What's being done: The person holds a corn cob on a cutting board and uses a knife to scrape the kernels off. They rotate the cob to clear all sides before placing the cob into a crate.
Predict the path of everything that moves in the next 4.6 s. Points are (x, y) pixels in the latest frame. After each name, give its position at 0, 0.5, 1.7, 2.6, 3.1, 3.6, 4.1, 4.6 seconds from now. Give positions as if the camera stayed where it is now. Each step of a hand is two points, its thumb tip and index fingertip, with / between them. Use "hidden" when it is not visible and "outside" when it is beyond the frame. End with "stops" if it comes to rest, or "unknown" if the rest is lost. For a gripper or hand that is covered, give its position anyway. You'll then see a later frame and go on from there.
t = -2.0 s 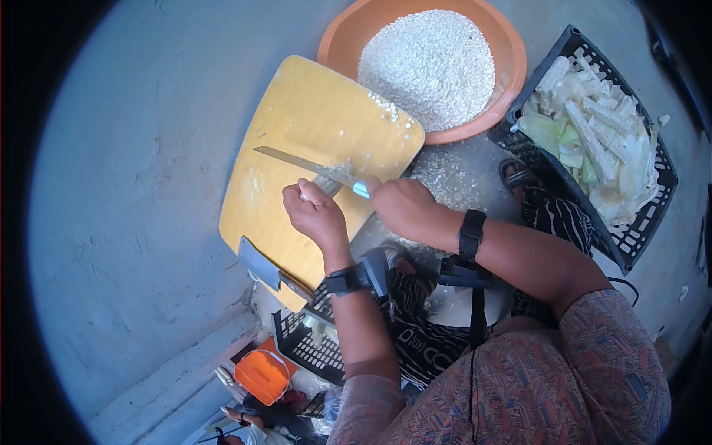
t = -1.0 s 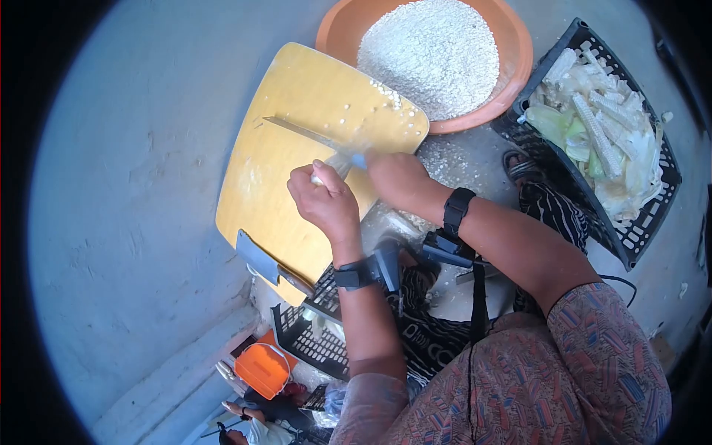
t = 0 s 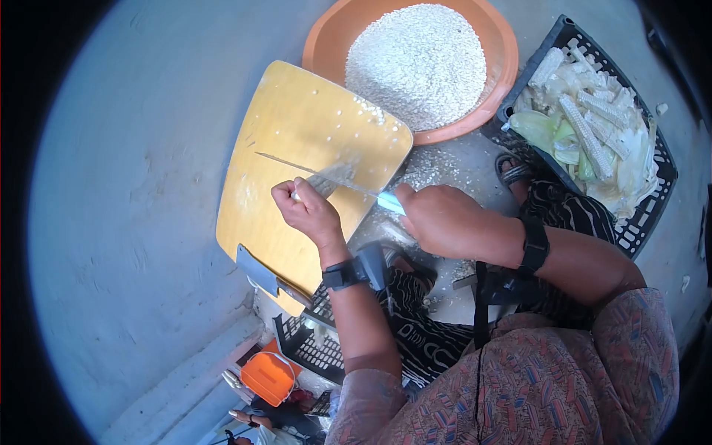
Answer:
long knife with light blue handle: (332, 179) (320, 163) (316, 165) (313, 166) (320, 187) (317, 170) (319, 205) (320, 189)
white corn cob: (324, 182) (329, 181) (323, 182) (320, 184) (320, 201) (323, 198) (314, 202) (315, 199)
left hand: (296, 182)/(300, 189) (314, 179)/(312, 186) (294, 187)/(299, 187) (297, 180)/(301, 188) (303, 194)/(300, 204) (306, 192)/(304, 201) (279, 204)/(288, 213) (290, 194)/(295, 208)
right hand: (412, 221)/(413, 203) (381, 197)/(374, 183) (378, 210)/(380, 198) (378, 206)/(375, 195) (394, 233)/(392, 217) (373, 201)/(374, 197) (398, 249)/(400, 232) (392, 238)/(392, 219)

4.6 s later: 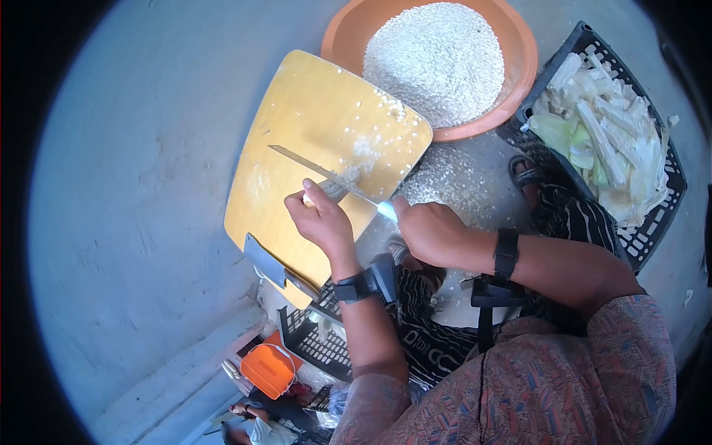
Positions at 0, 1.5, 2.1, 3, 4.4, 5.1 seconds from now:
long knife with light blue handle: (337, 179) (316, 176) (333, 188) (328, 182) (324, 165) (326, 200)
left hand: (307, 183)/(310, 198) (302, 195)/(303, 204) (301, 189)/(303, 198) (303, 185)/(303, 201) (309, 185)/(307, 202) (286, 190)/(295, 207)
right hand: (408, 232)/(409, 213) (381, 213)/(382, 201) (414, 232)/(409, 220) (405, 225)/(400, 213) (382, 198)/(380, 192) (404, 245)/(400, 228)

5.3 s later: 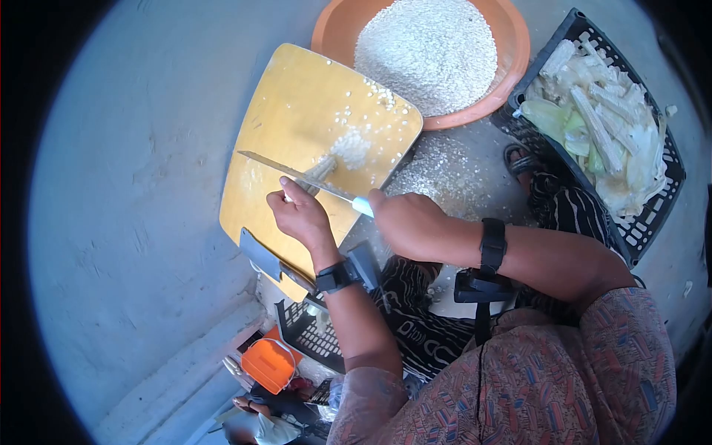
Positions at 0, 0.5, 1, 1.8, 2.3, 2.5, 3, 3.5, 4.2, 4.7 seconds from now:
long knife with light blue handle: (315, 182) (305, 184) (310, 191) (313, 176) (314, 158) (308, 164) (312, 188) (301, 170) (315, 157) (309, 165)
white corn cob: (313, 178) (316, 190) (313, 191) (315, 187) (316, 185) (317, 188) (305, 188) (309, 188) (317, 182) (304, 195)
left hand: (283, 178)/(292, 199) (285, 191)/(294, 203) (281, 193)/(289, 207) (291, 185)/(297, 197) (293, 179)/(296, 186) (299, 178)/(302, 184) (273, 185)/(289, 201) (281, 184)/(294, 201) (293, 176)/(300, 195) (272, 199)/(292, 211)
right hand: (392, 226)/(385, 207) (373, 223)/(370, 211) (383, 227)/(378, 214) (379, 214)/(378, 205) (370, 196)/(367, 188) (370, 206)/(368, 195) (391, 231)/(388, 216) (363, 203)/(361, 196) (373, 195)/(371, 185) (366, 203)/(371, 191)

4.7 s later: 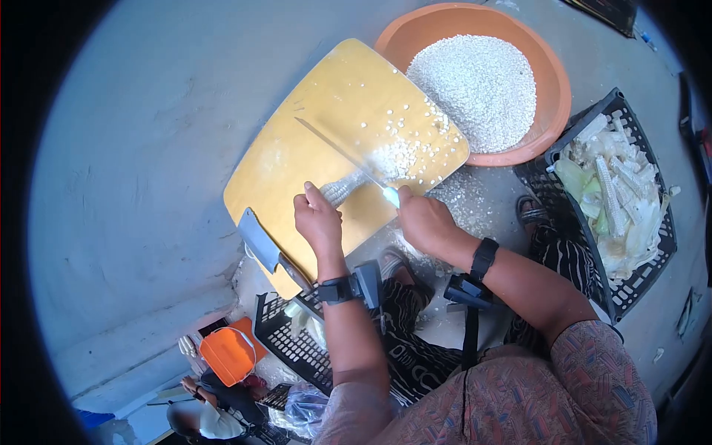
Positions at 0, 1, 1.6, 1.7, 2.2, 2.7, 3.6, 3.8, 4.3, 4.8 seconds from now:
long knife with light blue handle: (354, 161) (352, 157) (347, 167) (340, 167) (337, 189) (347, 195) (344, 188) (349, 185) (351, 185) (339, 195)
white corn cob: (340, 189) (326, 189) (327, 172) (324, 170) (322, 195) (340, 199) (360, 205) (357, 205) (353, 206) (348, 208)
left hand: (307, 183)/(322, 202) (305, 209)/(316, 203) (347, 193)/(323, 175) (345, 191)/(322, 176) (316, 187)/(306, 184) (322, 191)/(323, 193) (342, 202)/(344, 209) (334, 201)/(336, 207) (328, 203)/(332, 210) (322, 204)/(322, 206)
right hand: (401, 214)/(408, 204) (389, 213)/(397, 200) (394, 218)/(398, 209) (390, 219)/(392, 203) (398, 236)/(399, 216) (410, 244)/(416, 230) (405, 233)/(403, 220) (403, 233)/(404, 218) (406, 229)/(402, 217) (405, 245)/(408, 229)

